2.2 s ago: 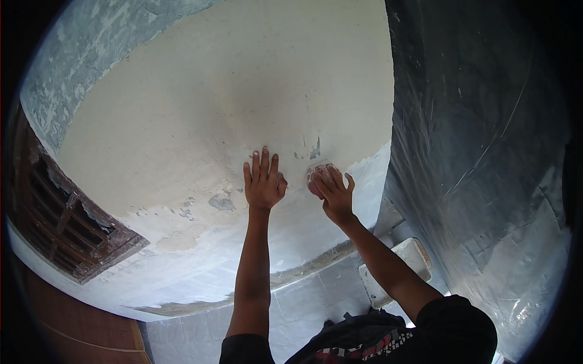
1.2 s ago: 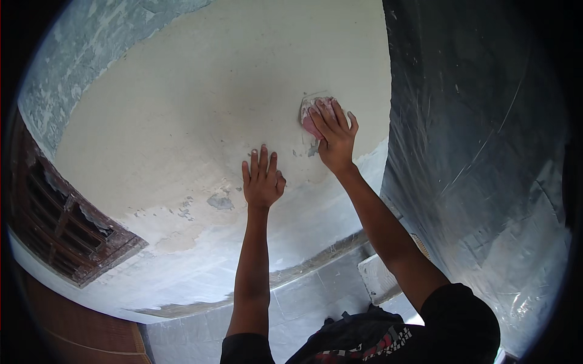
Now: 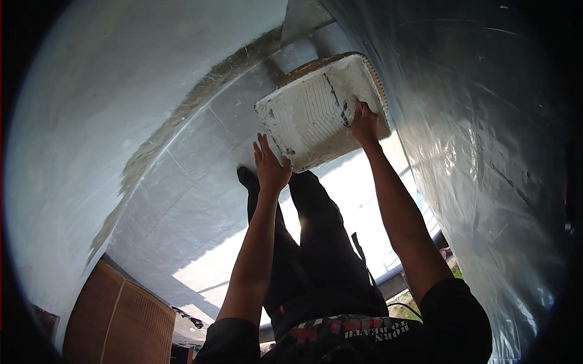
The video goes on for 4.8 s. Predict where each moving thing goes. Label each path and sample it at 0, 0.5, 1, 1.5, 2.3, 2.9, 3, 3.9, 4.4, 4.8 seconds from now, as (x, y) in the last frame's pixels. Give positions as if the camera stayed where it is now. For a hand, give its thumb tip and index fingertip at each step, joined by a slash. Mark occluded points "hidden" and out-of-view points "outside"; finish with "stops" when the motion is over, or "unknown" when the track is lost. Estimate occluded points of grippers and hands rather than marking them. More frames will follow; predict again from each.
pink plastic putty scraper: (355, 104) (347, 90) (326, 134) (269, 81) hidden hidden hidden hidden hidden hidden
left hand: (284, 159)/(263, 136) (297, 152)/(268, 130) (294, 150)/(264, 127) (207, 124)/(171, 82) unknown
right hand: (356, 111)/(354, 102) (346, 94)/(346, 87) (330, 138)/(322, 133) (283, 84)/(278, 53) unknown

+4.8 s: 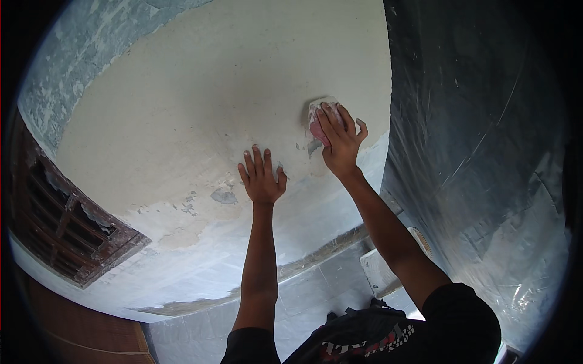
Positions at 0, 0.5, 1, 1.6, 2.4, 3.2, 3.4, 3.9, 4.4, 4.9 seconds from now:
pink plastic putty scraper: (324, 118) (324, 157) (315, 149) (322, 191) (384, 265) (399, 248) (398, 248) (387, 286) (367, 233) (314, 112)
left hand: (279, 168)/(264, 150) (279, 168)/(265, 150) (279, 167)/(267, 150) (279, 167)/(265, 150) (332, 249)/(321, 228) (375, 287)/(360, 273) (374, 284)/(358, 274) (366, 281)/(351, 268) (335, 232)/(323, 215) (280, 178)/(265, 157)
right hand: (332, 139)/(319, 115) (331, 170)/(318, 152) (324, 157)/(311, 138) (329, 198)/(316, 183) (388, 270)/(383, 265) (402, 252)/(400, 247) (400, 254)/(397, 250) (392, 287)/(386, 281) (372, 231)/(370, 224) (326, 128)/(313, 106)

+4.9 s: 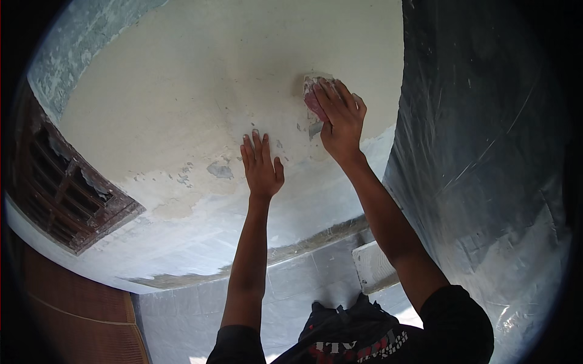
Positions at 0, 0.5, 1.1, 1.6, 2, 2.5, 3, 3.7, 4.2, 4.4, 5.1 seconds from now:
pink plastic putty scraper: (318, 95) (315, 105) (320, 88) (322, 97) (325, 149) (323, 142) (318, 112) (325, 147) (321, 91) (340, 186) (403, 264)
left hand: (278, 158)/(266, 136) (281, 158)/(264, 139) (281, 156)/(264, 138) (281, 156)/(267, 137) (281, 156)/(267, 137) (282, 156)/(268, 137) (281, 156)/(267, 136) (282, 156)/(266, 137) (281, 158)/(265, 136) (279, 165)/(264, 139) (360, 288)/(353, 269)
right hand: (329, 113)/(317, 88) (325, 119)/(311, 99) (330, 112)/(316, 90) (334, 118)/(319, 97) (334, 160)/(320, 143) (329, 152)/(317, 138) (326, 131)/(312, 112) (334, 161)/(320, 145) (331, 114)/(316, 92) (343, 201)/(331, 189) (404, 266)/(403, 260)

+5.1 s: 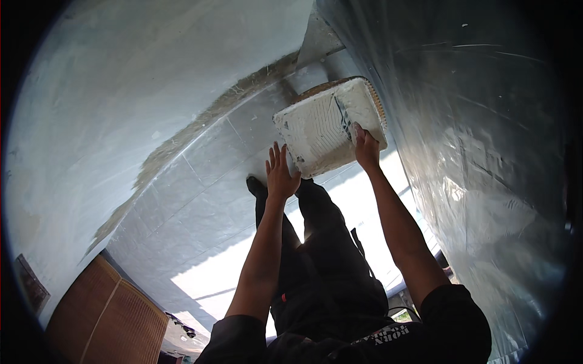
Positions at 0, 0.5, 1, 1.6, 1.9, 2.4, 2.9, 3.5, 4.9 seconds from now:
pink plastic putty scraper: (355, 132) (354, 108) (341, 106) (329, 106) (335, 145) (341, 138) (270, 79) hidden hidden
left hand: (295, 172)/(280, 145) (300, 152)/(277, 133) (302, 151)/(276, 134) (301, 151)/(277, 133) (299, 153)/(276, 134) (288, 143)/(269, 125) (188, 122)/(152, 94) (53, 162)/(27, 146) (44, 150)/(24, 149)
right hand: (357, 135)/(355, 125) (354, 111)/(355, 106) (346, 111)/(342, 103) (337, 114)/(325, 109) (342, 149)/(330, 145) (343, 136)/(338, 123) (278, 82)/(271, 57) unknown

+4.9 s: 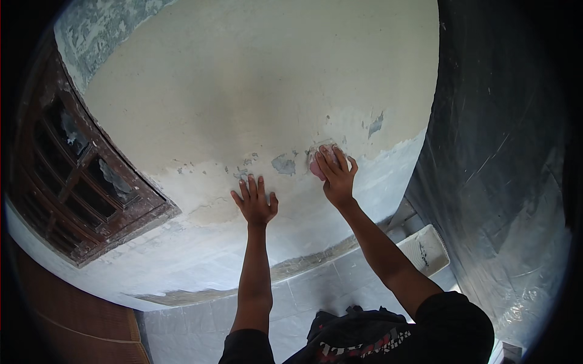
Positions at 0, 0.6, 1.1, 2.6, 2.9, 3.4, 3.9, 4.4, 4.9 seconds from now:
pink plastic putty scraper: (322, 162) (319, 172) (326, 144) (330, 117) (332, 191) (314, 157) (303, 123) (327, 126) (342, 188)
right hand: (331, 170)/(319, 153) (326, 184)/(312, 169) (331, 156)/(320, 138) (338, 140)/(324, 115) (335, 199)/(323, 186) (321, 169)/(306, 153) (313, 140)/(298, 119) (333, 143)/(321, 120) (346, 198)/(336, 183)

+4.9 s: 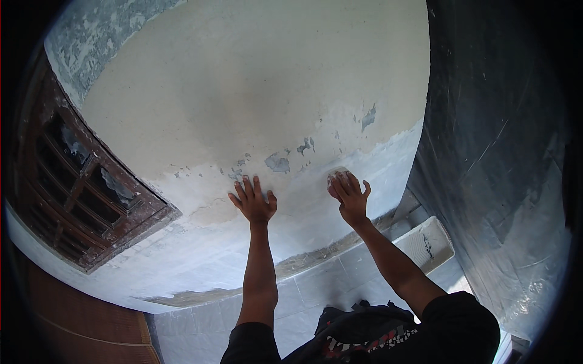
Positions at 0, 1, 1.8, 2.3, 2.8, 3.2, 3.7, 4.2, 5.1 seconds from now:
pink plastic putty scraper: (339, 183) (298, 136) (353, 228) (433, 260) (434, 244) (431, 241) (427, 257) (419, 246) (420, 238)
left hand: (269, 191)/(254, 176) (273, 189)/(261, 174) (304, 215)/(280, 200) (407, 276)/(397, 259) (400, 270)/(387, 257) (404, 269)/(389, 255) stops
right hand: (344, 193)/(332, 178) (306, 151)/(290, 134) (359, 237)/(346, 230) (434, 261)/(432, 258) (433, 247)/(432, 244) (431, 243)/(430, 240) (430, 260)/(426, 256) (423, 251)/(418, 245) (425, 241)/(421, 236)

